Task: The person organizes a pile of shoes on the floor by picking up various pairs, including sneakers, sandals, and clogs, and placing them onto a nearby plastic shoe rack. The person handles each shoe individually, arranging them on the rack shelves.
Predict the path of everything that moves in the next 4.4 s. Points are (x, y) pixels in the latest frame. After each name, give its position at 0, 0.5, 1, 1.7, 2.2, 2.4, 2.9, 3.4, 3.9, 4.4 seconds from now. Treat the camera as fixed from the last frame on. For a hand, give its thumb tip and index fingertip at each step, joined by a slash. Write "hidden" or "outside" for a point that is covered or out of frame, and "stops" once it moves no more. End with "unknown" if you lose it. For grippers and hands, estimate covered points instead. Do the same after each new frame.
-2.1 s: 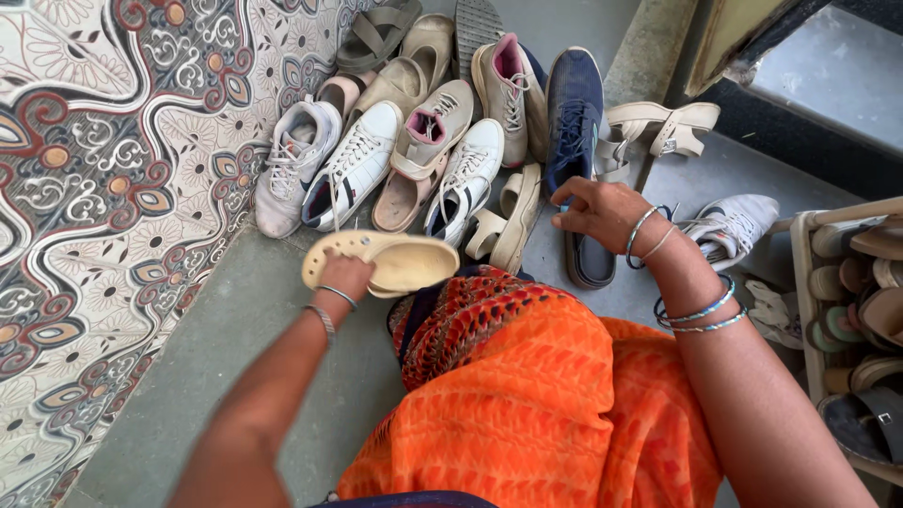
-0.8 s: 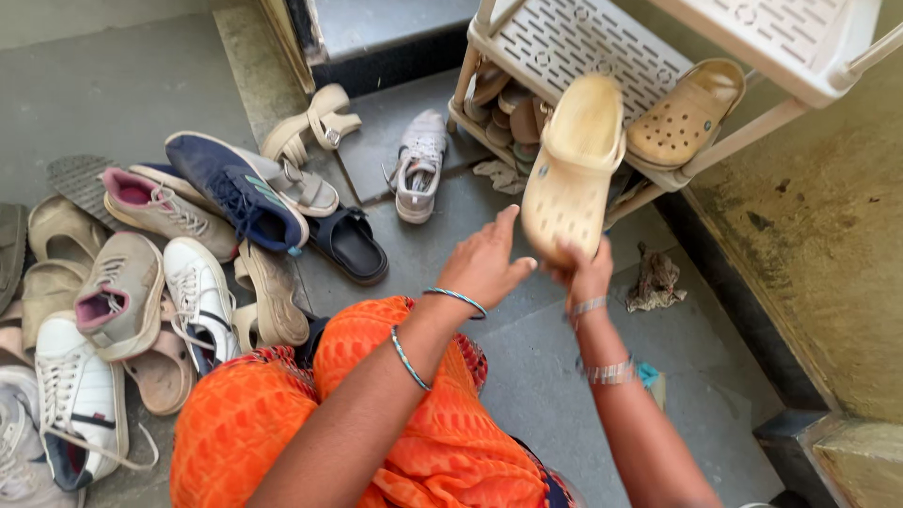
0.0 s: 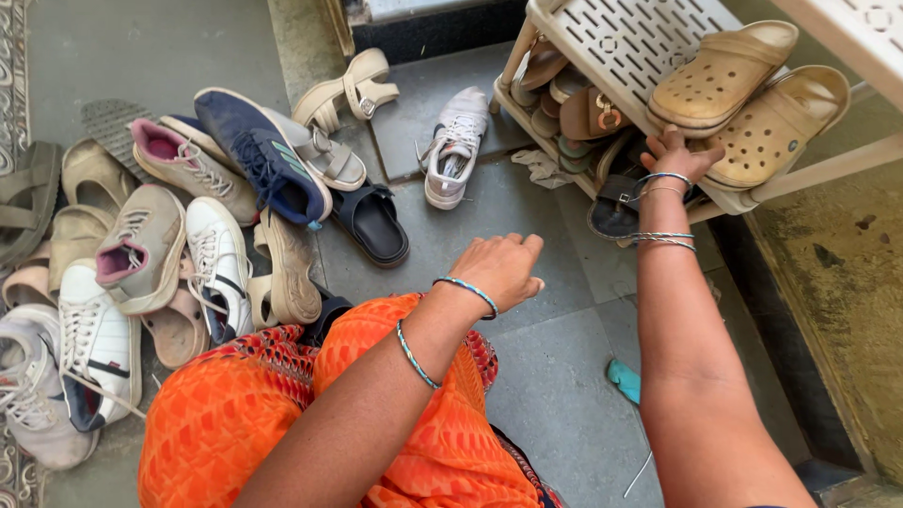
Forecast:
tan clog: (720, 78) (701, 76) stops
cream platform sandal: (285, 271) (285, 271) (285, 271) (285, 271) (285, 271) (285, 271) (279, 253) (378, 264) (518, 222) (620, 46)
left hand: (538, 284)/(526, 254) (541, 284)/(530, 254) (535, 282)/(527, 252) (553, 284)/(551, 254) (481, 199)/(483, 190) (415, 151)/(411, 136) (352, 155)/(351, 146) (263, 112)/(242, 96) (326, 176)/(317, 148) (333, 184)/(324, 155)
right hand: (672, 129)/(709, 135) (655, 147)/(659, 145) (633, 156)/(642, 125) (508, 235)/(506, 214) (345, 266)/(332, 252) (273, 286)/(257, 266) (305, 307)/(251, 270) (388, 256)/(375, 243) (522, 239)/(532, 217) (642, 50)/(654, 27)

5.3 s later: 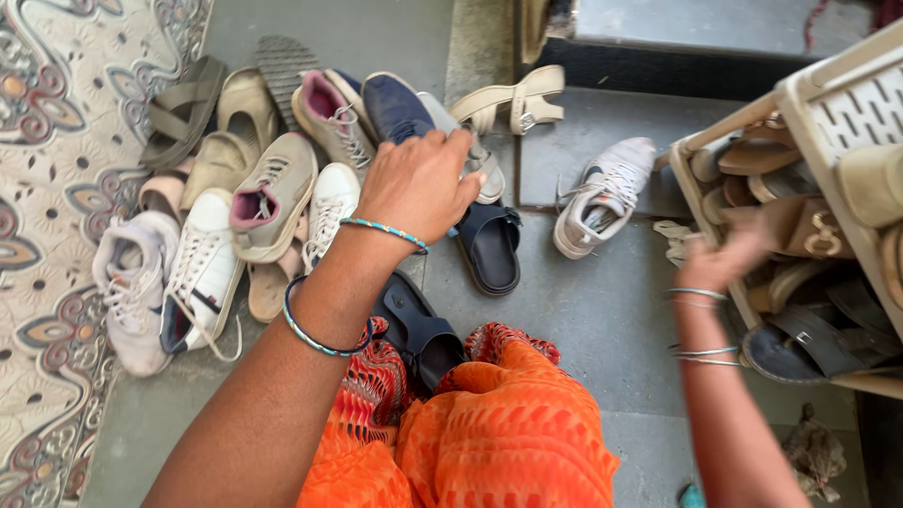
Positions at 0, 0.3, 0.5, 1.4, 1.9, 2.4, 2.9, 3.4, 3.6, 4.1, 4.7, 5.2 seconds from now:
cream platform sandal: (509, 102) (509, 102) (509, 102) (501, 115) (591, 160) (704, 299) (685, 251) (642, 281) (636, 257) (629, 238) (634, 270) (680, 204)
left hand: (480, 179)/(460, 157) (455, 152)/(434, 133) (436, 149)/(422, 130) (410, 187)/(399, 153) (468, 180)/(446, 167) (529, 239)/(511, 216) (550, 177)/(536, 168) (538, 194)/(522, 190) (534, 183)/(516, 171) (523, 158)/(516, 138) (528, 153)/(516, 125) (581, 234)/(563, 205)
right hand: (702, 241)/(757, 212) (531, 245)/(540, 220) (517, 196)/(521, 168) (529, 174)/(542, 157) (642, 129)/(639, 132) (784, 327)/(756, 338) (784, 323)/(751, 350) (768, 313)/(733, 313) (727, 310)/(703, 293) (699, 317)/(696, 287) (660, 334)/(643, 316) (657, 281)/(626, 266)

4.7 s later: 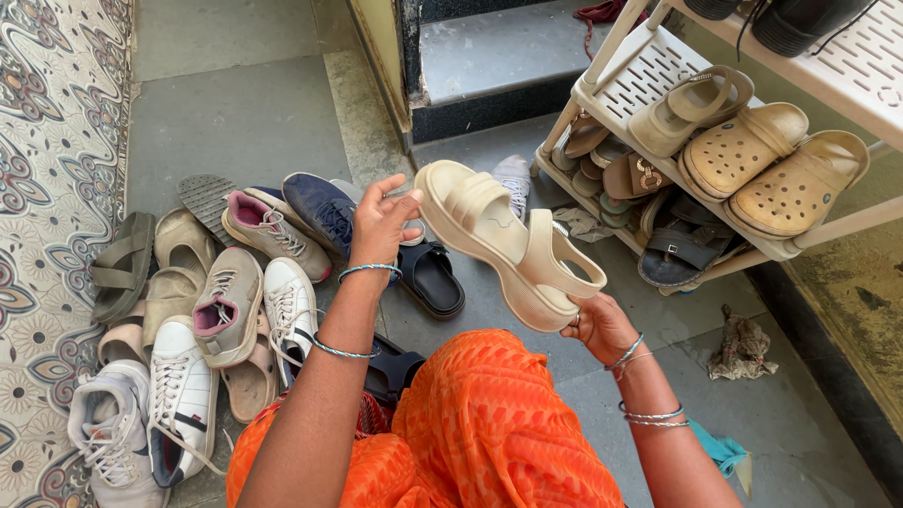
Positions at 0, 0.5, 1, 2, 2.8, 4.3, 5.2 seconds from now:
cream platform sandal: (689, 111) (689, 111) (689, 111) (690, 105) (654, 60) (638, 67) (638, 67)
cream platform sandal: (508, 243) (520, 191) (468, 188) (442, 203) (448, 200) (698, 129) (698, 98)
left hand: (415, 195)/(403, 180) (483, 241)/(466, 227) (471, 227)/(469, 226) (432, 232)/(436, 238) (438, 233)/(439, 240) (451, 229)/(457, 228) (454, 237)/(455, 231)
right hand: (576, 295)/(561, 289) (552, 255)/(532, 255) (511, 248)/(498, 256) (648, 155)/(685, 95) (642, 121)/(641, 97) (701, 171)/(703, 167) (683, 133)/(724, 122)

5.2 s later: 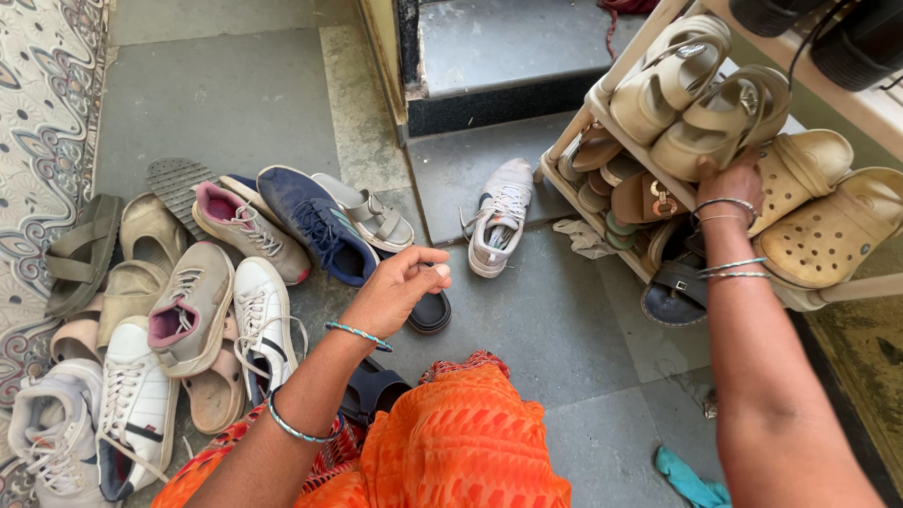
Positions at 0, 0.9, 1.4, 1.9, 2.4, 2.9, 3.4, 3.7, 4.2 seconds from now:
tan clog: (794, 174) (794, 174) (794, 174) (794, 174) (794, 174) (777, 168) (801, 162) (793, 159) (744, 189)
cream platform sandal: (720, 123) (717, 113) (716, 114) (708, 115) (702, 118) stops
left hand: (442, 271)/(445, 260) (449, 282)/(448, 268) (451, 288)/(448, 277) (451, 289)/(447, 276) (446, 294)/(442, 281) (438, 314)/(432, 290) (435, 324)/(427, 294) (434, 326)/(426, 296) (429, 328)/(420, 298)
right hand: (699, 158)/(745, 149) (663, 169)/(735, 126) (677, 170)/(716, 145) (676, 169)/(711, 141) (684, 195)/(711, 143) (698, 202)/(721, 151) (713, 197)/(731, 149) (695, 191)/(732, 150) (681, 170)/(693, 146)

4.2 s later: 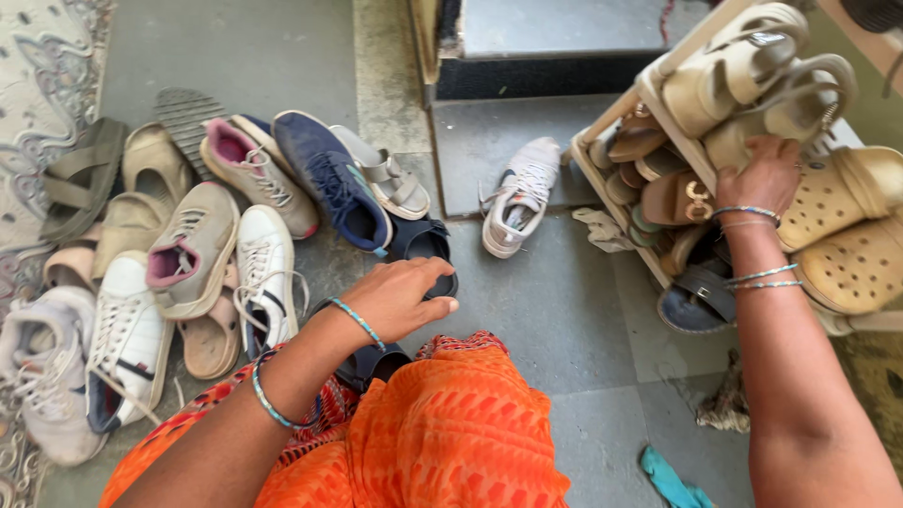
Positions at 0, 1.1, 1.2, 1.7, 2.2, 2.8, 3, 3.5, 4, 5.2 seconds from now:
grey buckled slide sandal: (382, 174) hidden hidden (345, 167) (451, 193) (542, 280) (514, 275) (549, 259) (700, 223) (799, 107)
left hand: (453, 305)/(445, 272) (311, 170)/(303, 146) (301, 169)/(293, 143) (291, 165)/(291, 144) (386, 207)/(379, 192) (498, 284)/(483, 276) (481, 252)/(481, 262) (490, 253)/(495, 266) (484, 275)/(476, 263) (470, 286)/(461, 265)
right hand: (731, 175)/(749, 151) (446, 248)/(438, 222) (416, 227)/(417, 202) (399, 225)/(397, 215) (496, 220)/(503, 206) (550, 227)/(559, 208) (590, 214)/(603, 189) (527, 265)/(531, 267) (675, 274)/(679, 276) (836, 125)/(824, 136)

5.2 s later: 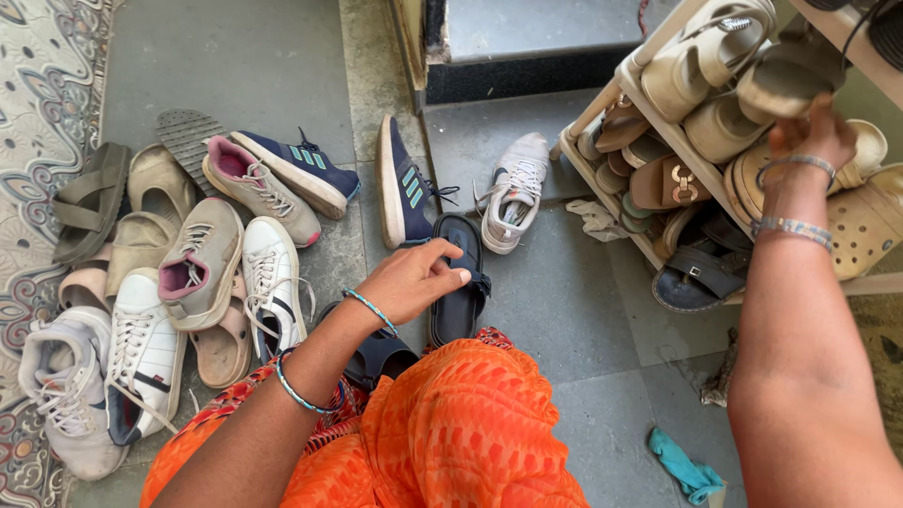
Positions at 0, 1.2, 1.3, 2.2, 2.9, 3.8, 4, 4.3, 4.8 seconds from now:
black thong sandal: (456, 279) (453, 280) (450, 280) (414, 227) (386, 223) stops
black thong sandal: (370, 353) (370, 353) (370, 353) (370, 353) (329, 337) (388, 236) (396, 225) stops
left hand: (465, 277)/(456, 257) (174, 180)/(168, 168) (172, 185)/(165, 171) (188, 195)/(180, 188) (351, 288)/(351, 265) (503, 242)/(504, 232) (501, 228)/(497, 219) (462, 207)/(454, 200) (380, 210)/(383, 203)
right hand: (828, 94)/(817, 107) (477, 305)/(474, 276) (474, 294)/(474, 272) (469, 239)/(478, 215) (398, 349)/(377, 325) (383, 251)/(376, 237) (346, 251)/(332, 239) (284, 288)/(264, 277) (246, 321)/(215, 281)

